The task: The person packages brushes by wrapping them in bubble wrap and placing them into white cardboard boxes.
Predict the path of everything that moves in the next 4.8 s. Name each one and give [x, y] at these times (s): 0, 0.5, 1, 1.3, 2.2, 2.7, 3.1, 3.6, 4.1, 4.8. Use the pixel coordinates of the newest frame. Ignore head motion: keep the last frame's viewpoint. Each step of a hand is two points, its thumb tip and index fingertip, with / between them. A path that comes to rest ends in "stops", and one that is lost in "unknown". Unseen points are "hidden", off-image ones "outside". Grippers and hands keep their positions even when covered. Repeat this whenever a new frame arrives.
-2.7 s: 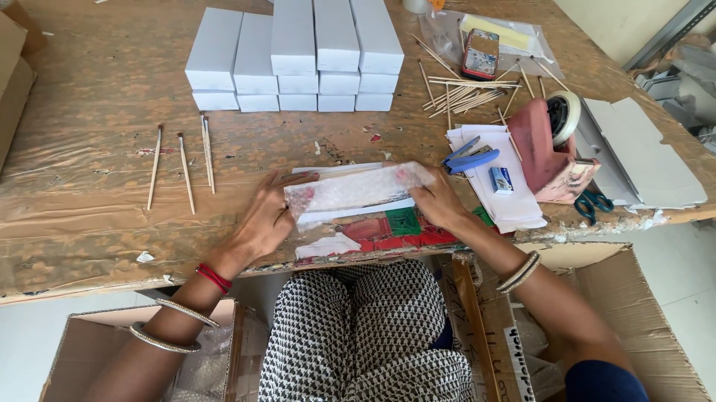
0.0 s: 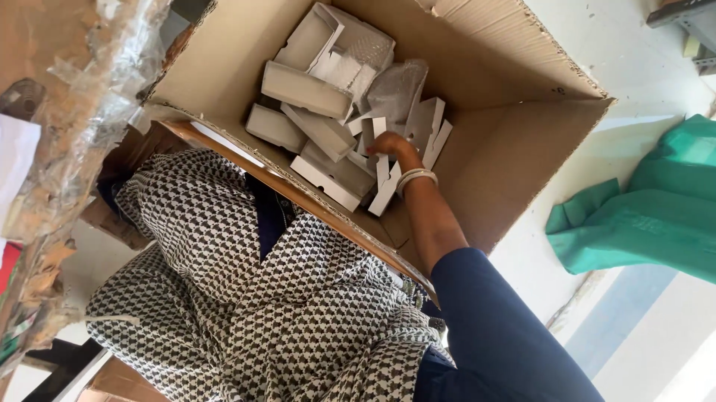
white cardboard box lid: [380, 151] [404, 93] [613, 230] hidden outside outside outside outside outside outside
right hand: [365, 138]/[367, 139] [408, 106]/[398, 102] [563, 278]/[598, 337] unknown

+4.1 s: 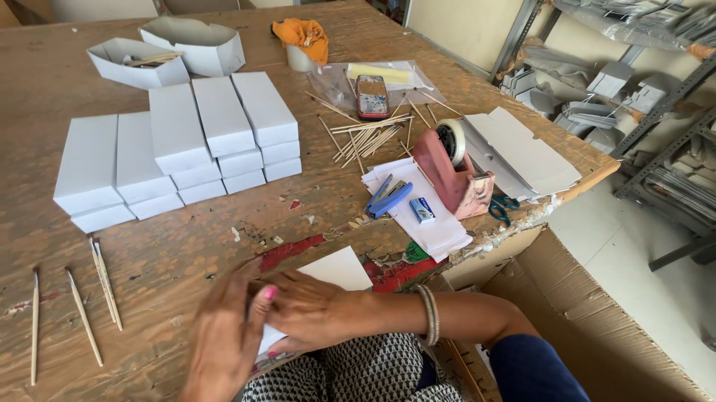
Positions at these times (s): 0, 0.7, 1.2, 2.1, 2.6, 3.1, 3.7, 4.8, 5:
white cardboard box lid: [313, 293] [303, 268] [317, 268] [320, 268] [318, 269] [316, 258] [321, 266] [243, 264] [244, 252]
white cardboard box base: [246, 341] [229, 321] hidden hidden hidden hidden hidden hidden hidden
left hand: [265, 296]/[252, 268] [274, 326]/[277, 278] [282, 298]/[286, 272] [284, 296]/[285, 282] [283, 297]/[285, 283] [282, 290]/[280, 270] [255, 326]/[306, 294] [231, 261]/[230, 252] [240, 249]/[233, 238]
right hand: [279, 350]/[256, 302] [282, 301]/[275, 260] [295, 306]/[299, 259] [483, 175]/[479, 179] [488, 198]/[487, 198] [353, 258]/[314, 301] [377, 278]/[354, 278] [483, 175]/[477, 180] [490, 184]/[486, 183]

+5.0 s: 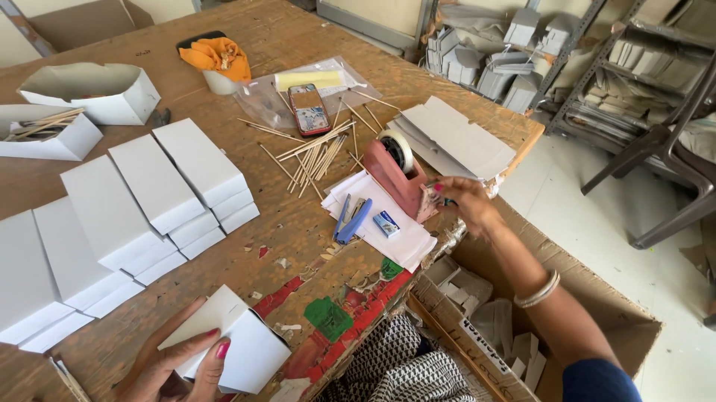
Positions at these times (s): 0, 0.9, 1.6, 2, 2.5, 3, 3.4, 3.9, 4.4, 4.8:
white cardboard box lid: [227, 344] [217, 340] [237, 343] [257, 367] [243, 338] [279, 303] [298, 321] stops
left hand: [222, 342]/[212, 335] [219, 338]/[203, 323] [240, 350]/[235, 339] [277, 385]/[248, 385] [255, 381]/[267, 357] [254, 366]/[230, 317] [271, 363]/[272, 345] [272, 367]/[265, 349] [264, 364]/[263, 354] [265, 377]/[273, 340]
right hand: [438, 186]/[435, 186] [429, 192]/[427, 189] [399, 252]/[376, 281] [328, 310]/[284, 378] [328, 347]/[275, 366] [445, 181]/[440, 170] [434, 177]/[427, 179] [441, 189]/[440, 188] [328, 311]/[305, 349] [321, 327]/[296, 363]

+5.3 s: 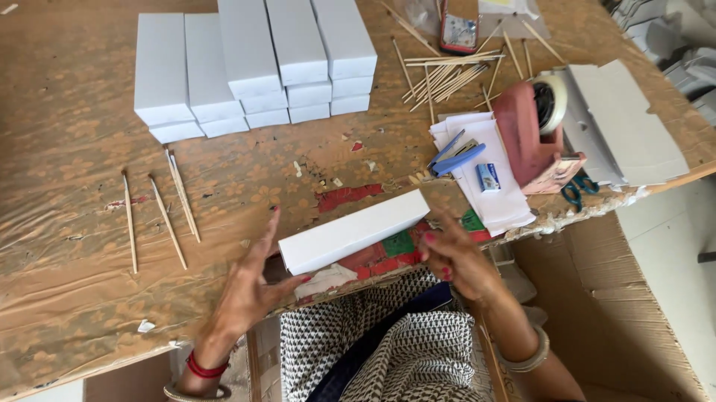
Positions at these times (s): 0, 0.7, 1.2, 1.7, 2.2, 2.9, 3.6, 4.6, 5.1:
white cardboard box lid: [354, 231] [323, 221] [321, 217] [330, 217] [355, 276] [349, 277] [168, 3] hidden hidden
left hand: [307, 274]/[282, 206] [330, 222]/[327, 209] [332, 220]/[327, 203] [336, 238]/[337, 219] [367, 302]/[361, 286] [350, 328]/[347, 300] [208, 31]/outside outside outside
right hand: [427, 240]/[429, 204] [587, 165]/[583, 158] [573, 172]/[570, 169] [532, 200]/[506, 209] [451, 258]/[371, 300] [373, 255]/[334, 254] [347, 248]/[342, 220] [315, 294]/[305, 269] unknown

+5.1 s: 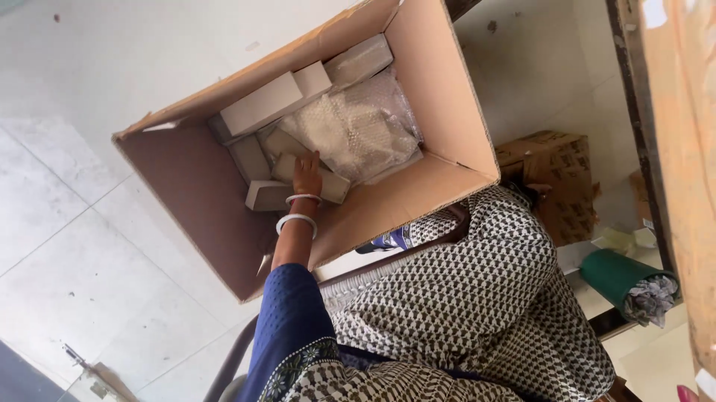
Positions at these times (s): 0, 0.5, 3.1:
open white cardboard box tray: [313, 179] [364, 144] hidden
left hand: [313, 178]/[312, 172] [331, 135]/[341, 135] [663, 375]/[698, 372]

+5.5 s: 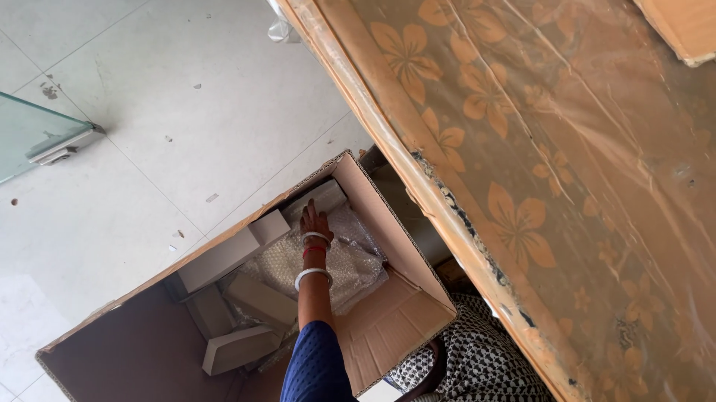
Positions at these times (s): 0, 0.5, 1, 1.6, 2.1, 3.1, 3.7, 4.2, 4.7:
bubble wrap sheet: [330, 257] [330, 255] [414, 349] outside outside outside hidden hidden [524, 359]
small white cardboard box half: hidden hidden hidden [461, 269] [416, 209] [416, 209] [398, 206] [401, 241] [409, 348]
left hand: [325, 231]/[323, 216] [333, 232]/[324, 215] [397, 334]/[378, 308] outside outside [417, 320]/[424, 299] [404, 248]/[404, 240] unknown

